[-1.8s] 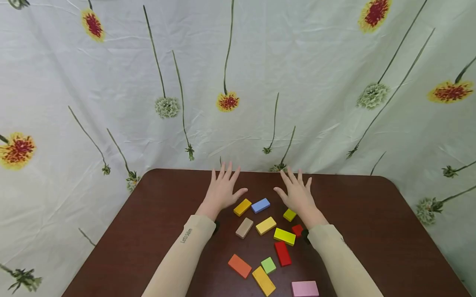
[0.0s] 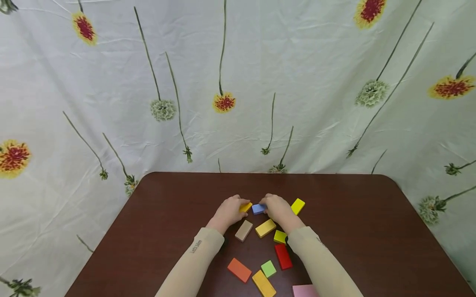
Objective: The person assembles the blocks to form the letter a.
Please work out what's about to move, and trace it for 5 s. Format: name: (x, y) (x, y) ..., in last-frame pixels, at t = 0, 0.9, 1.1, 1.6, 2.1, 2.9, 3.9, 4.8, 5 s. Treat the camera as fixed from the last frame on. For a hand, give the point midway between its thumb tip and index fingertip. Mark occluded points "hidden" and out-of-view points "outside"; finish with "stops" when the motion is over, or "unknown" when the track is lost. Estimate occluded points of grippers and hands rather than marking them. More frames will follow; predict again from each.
blue block: (260, 209) (263, 200) stops
long bright yellow block: (297, 207) (297, 207) (297, 207) (297, 207) (286, 211) (287, 209) (276, 215) stops
right hand: (253, 207) (257, 202) (256, 201) (257, 197) (284, 196) (282, 206) (269, 212) stops

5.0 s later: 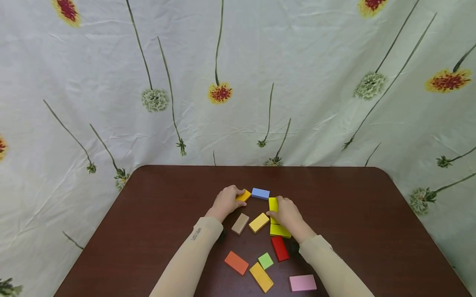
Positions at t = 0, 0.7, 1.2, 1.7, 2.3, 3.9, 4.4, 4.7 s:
left hand: (236, 195) (237, 195) (236, 195) (236, 195) (237, 195) (255, 224) (240, 212) (233, 214)

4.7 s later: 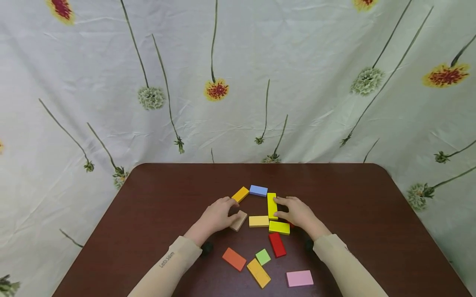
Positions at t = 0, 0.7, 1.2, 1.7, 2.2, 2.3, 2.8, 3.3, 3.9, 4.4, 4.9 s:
lemon yellow block: (280, 228) (280, 228) (280, 228) (280, 228) (280, 228) (280, 228) (280, 228) (280, 228) (280, 228) (279, 227) (278, 240)
long red block: (277, 245) (277, 245) (277, 245) (277, 245) (277, 245) (277, 245) (277, 245) (277, 245) (277, 245) (277, 245) (277, 259)
left hand: (230, 212) (232, 219) (231, 221) (233, 221) (240, 222) (242, 222) stops
right hand: (265, 207) (265, 207) (266, 207) (265, 206) (265, 206) (265, 206) (265, 206) (266, 206) (267, 208) (271, 229) (269, 241)

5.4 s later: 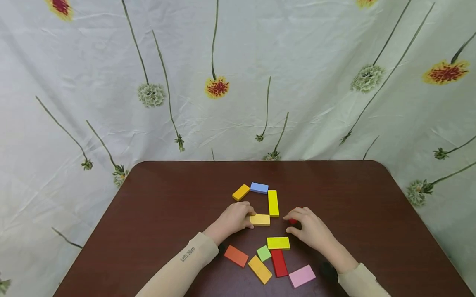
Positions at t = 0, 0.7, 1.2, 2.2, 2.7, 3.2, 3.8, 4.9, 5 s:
small red square block: (293, 221) (287, 225) (278, 224) (275, 221) stops
right hand: (275, 226) (277, 226) (269, 226) (266, 223) (265, 213) stops

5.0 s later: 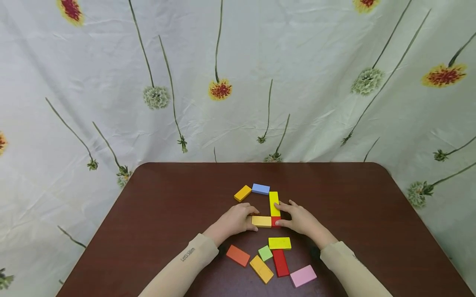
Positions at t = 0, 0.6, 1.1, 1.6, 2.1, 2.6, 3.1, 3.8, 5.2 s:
left hand: (249, 220) (232, 194) (233, 193) (233, 192) (234, 191) (245, 185) (245, 185) (230, 195) (226, 253)

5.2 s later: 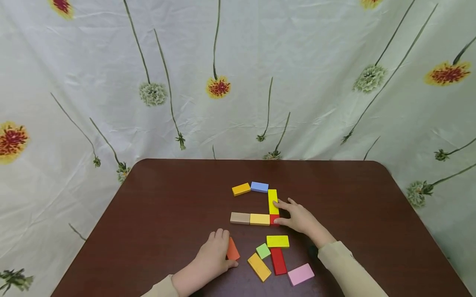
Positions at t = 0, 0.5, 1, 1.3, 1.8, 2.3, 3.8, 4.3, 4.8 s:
lemon yellow block: (277, 241) (277, 241) (277, 241) (277, 241) (277, 241) (277, 241) (277, 241) (277, 241) (266, 239)
red-orange block: (231, 249) (222, 235) (222, 231) stops
left hand: (224, 252) (216, 235) (215, 231) (217, 231) (219, 231) (222, 219) (223, 222) unknown

